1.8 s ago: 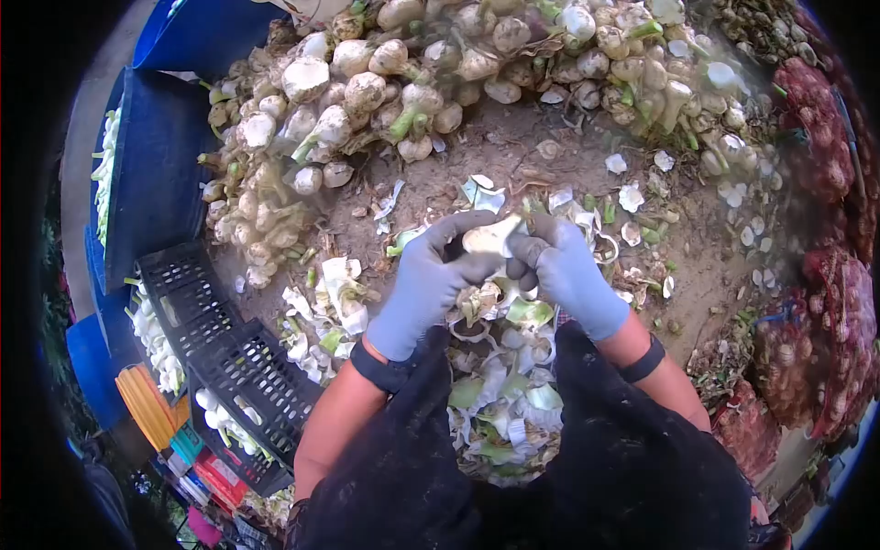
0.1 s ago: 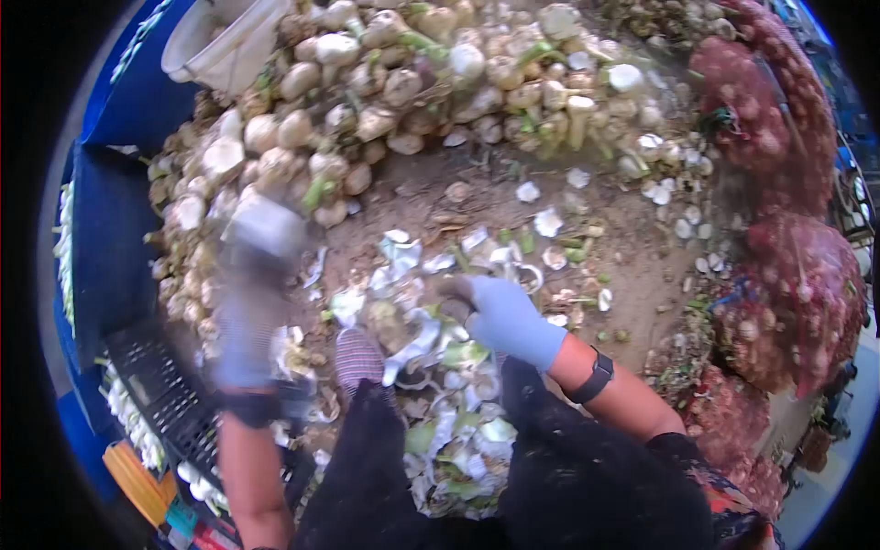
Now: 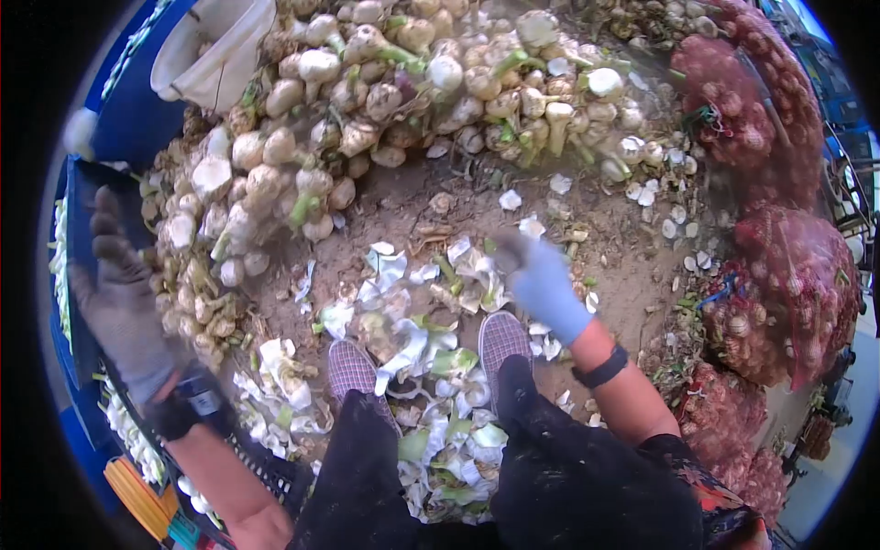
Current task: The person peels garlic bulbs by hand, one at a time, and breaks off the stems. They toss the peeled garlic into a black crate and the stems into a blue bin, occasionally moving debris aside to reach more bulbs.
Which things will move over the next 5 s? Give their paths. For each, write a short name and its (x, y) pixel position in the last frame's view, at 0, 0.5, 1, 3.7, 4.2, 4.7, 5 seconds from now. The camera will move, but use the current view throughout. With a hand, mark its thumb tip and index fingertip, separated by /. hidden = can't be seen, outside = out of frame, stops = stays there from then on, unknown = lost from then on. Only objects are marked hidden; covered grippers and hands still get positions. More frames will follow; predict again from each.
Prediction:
garlic bulb with long green stem: hidden (608, 159) (399, 289) hidden hidden hidden hidden
garlic bulb with green stem: hidden hidden hidden hidden (380, 325) (364, 338) (356, 329)
left hand: (98, 259)/(122, 205) (379, 300)/(384, 286) (422, 322)/(399, 261) (63, 234)/(83, 196) (398, 352)/(373, 297) (362, 363)/(368, 315) (336, 336)/(369, 311)
right hand: (498, 259)/(498, 242) (598, 175)/(607, 161) (455, 271)/(439, 266) (451, 239)/(452, 230) (385, 298)/(398, 312) (393, 323)/(393, 324) (390, 343)/(377, 298)

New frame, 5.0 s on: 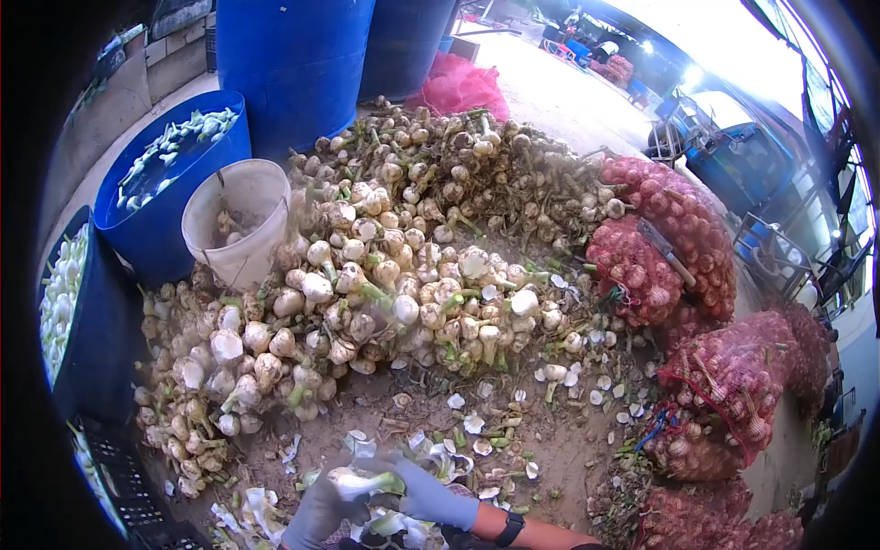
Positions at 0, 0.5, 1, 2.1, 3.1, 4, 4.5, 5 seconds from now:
garlic bulb with green stem: (351, 483) (354, 487) (358, 512) (364, 510) hidden hidden hidden hidden
garlic bulb with green stem: (554, 373) (554, 373) (554, 373) (554, 373) (502, 417) (365, 486) (350, 485) (352, 489)
left hand: (339, 483)/(360, 472) (352, 486)/(348, 471) (340, 486)/(362, 491) (353, 507)/(356, 504) (379, 496)/(374, 474) (383, 504)/(372, 470) (363, 500)/(353, 470) (371, 501)/(352, 473)
right hand: (373, 494)/(364, 465) (374, 502)/(364, 490) (404, 530)/(389, 521) (407, 475)/(413, 474) (505, 406)/(503, 398) (383, 483)/(386, 499) (375, 489)/(369, 492) (385, 489)/(389, 485)

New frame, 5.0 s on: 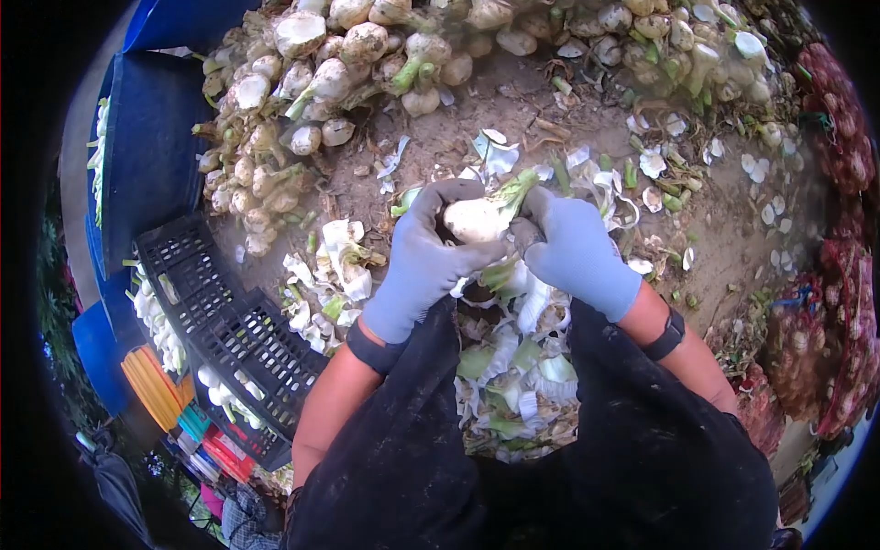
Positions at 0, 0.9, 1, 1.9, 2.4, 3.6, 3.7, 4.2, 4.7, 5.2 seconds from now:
garlic bulb with green stem: (476, 220) (478, 217) (464, 227) (439, 148) hidden hidden hidden hidden hidden hidden
garlic bulb with green stem: hidden hidden hidden hidden hidden (520, 192) (507, 191) (454, 194) (434, 239) (363, 226)
left hand: (501, 246)/(479, 192) (485, 213)/(484, 176) (463, 202)/(474, 190) (410, 121)/(438, 129) outside (534, 225)/(520, 162) (514, 206)/(506, 163) (445, 213)/(437, 172) (388, 245)/(404, 229) (357, 222)/(351, 201)
right hand: (525, 226)/(532, 220) (504, 239)/(497, 226) (517, 238)/(510, 226) (535, 297)/(513, 294) (767, 133)/(768, 126) (555, 178)/(545, 199) (549, 178)/(540, 192) (502, 206)/(491, 203) (509, 248)/(497, 235) (404, 218)/(392, 169)

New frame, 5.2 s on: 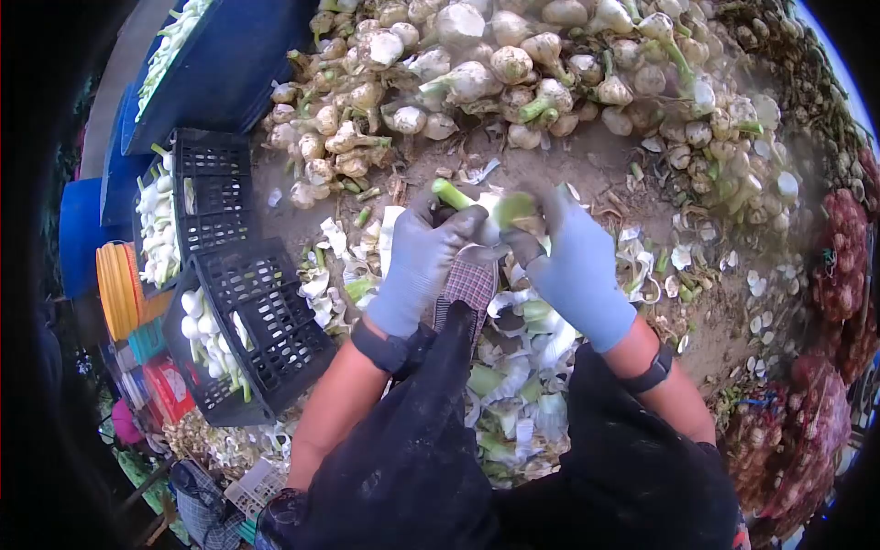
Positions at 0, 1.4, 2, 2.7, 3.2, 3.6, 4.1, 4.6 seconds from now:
garlic bulb with green stem: (481, 221) (406, 188) hidden hidden hidden hidden hidden hidden
garlic bulb with thick green stem: hidden hidden (539, 152) (552, 242) (540, 246) (526, 217) (521, 217) (506, 222)
left hand: (481, 216)/(477, 195) (381, 200)/(378, 190) (497, 219)/(476, 161) (563, 271)/(556, 221) (546, 266)/(557, 222) (532, 240)/(524, 190) (523, 216)/(522, 198) (518, 217)/(514, 202)
right hand: (520, 230)/(530, 187) (595, 184)/(578, 171) (566, 146)/(572, 138) (581, 251)/(569, 260) (563, 251)/(556, 252) (557, 235)/(557, 221) (540, 239)/(539, 230) (526, 259)/(514, 254)

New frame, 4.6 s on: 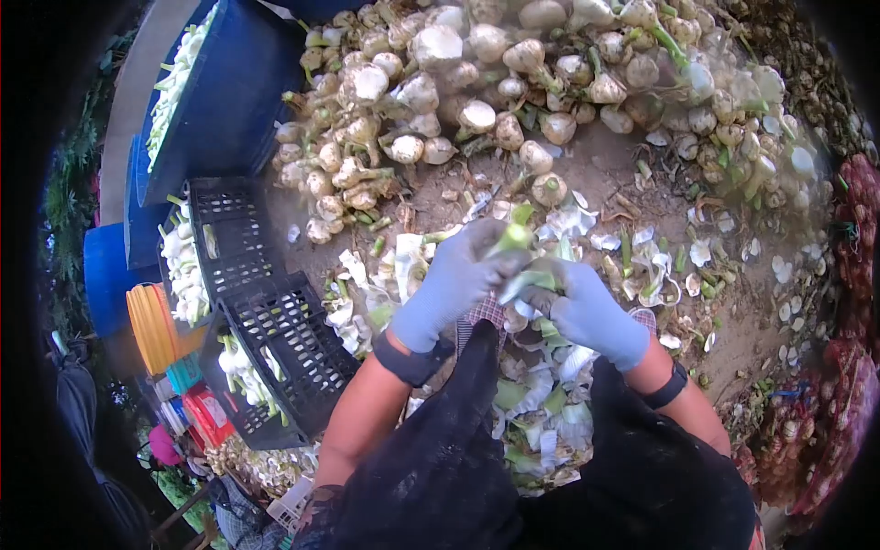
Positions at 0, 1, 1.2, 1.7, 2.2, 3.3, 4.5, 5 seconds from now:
round garlic bulb with green stem: (549, 190) (549, 190) (549, 190) (530, 247) (518, 244) (459, 275) (489, 263) (495, 308)
garlic bulb with green stem: (535, 157) (535, 157) (535, 157) (535, 157) (535, 157) (535, 157) (511, 238) (511, 253)
left hand: (514, 243)/(512, 225) outside (427, 127)/(436, 123) (548, 279)/(537, 225) (496, 232)/(524, 219) (421, 243)/(466, 238) (516, 258)/(496, 205) (520, 273)/(518, 235)
right hand: (527, 283)/(516, 278) (544, 360)/(536, 325) (568, 197)/(574, 182) (549, 225)/(557, 261) (548, 247)/(553, 265) (534, 361)/(519, 354) (525, 197)/(531, 228) (543, 242)/(548, 266)

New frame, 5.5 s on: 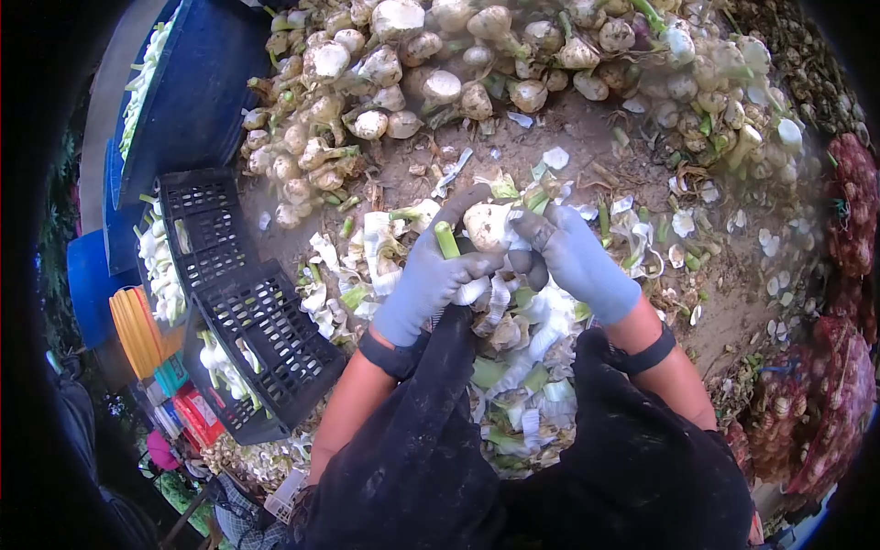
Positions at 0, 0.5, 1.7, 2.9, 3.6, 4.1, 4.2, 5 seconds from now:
round garlic bulb with green stem: (470, 289) (462, 289) (399, 243) hidden hidden hidden hidden hidden
garlic bulb with green stem: (488, 225) (472, 217) (421, 192) hidden hidden hidden hidden hidden
garlic bulb with green stem: (426, 213) (426, 213) hidden (517, 236) (535, 237) (526, 214) (532, 223) (529, 254)
left hand: (499, 260)/(483, 197) (461, 223)/(484, 202) (387, 200)/(408, 187) (524, 244)/(526, 212) (551, 260)/(548, 201) (537, 234)/(532, 184) (547, 244)/(540, 188) (539, 225)/(548, 218)
right hand: (513, 211)/(521, 248) (509, 222)/(505, 223) (552, 351)/(544, 328) (530, 246)/(530, 217) (562, 215)/(554, 242) (571, 230)/(567, 212) (570, 233)/(564, 220) (593, 243)/(590, 228)

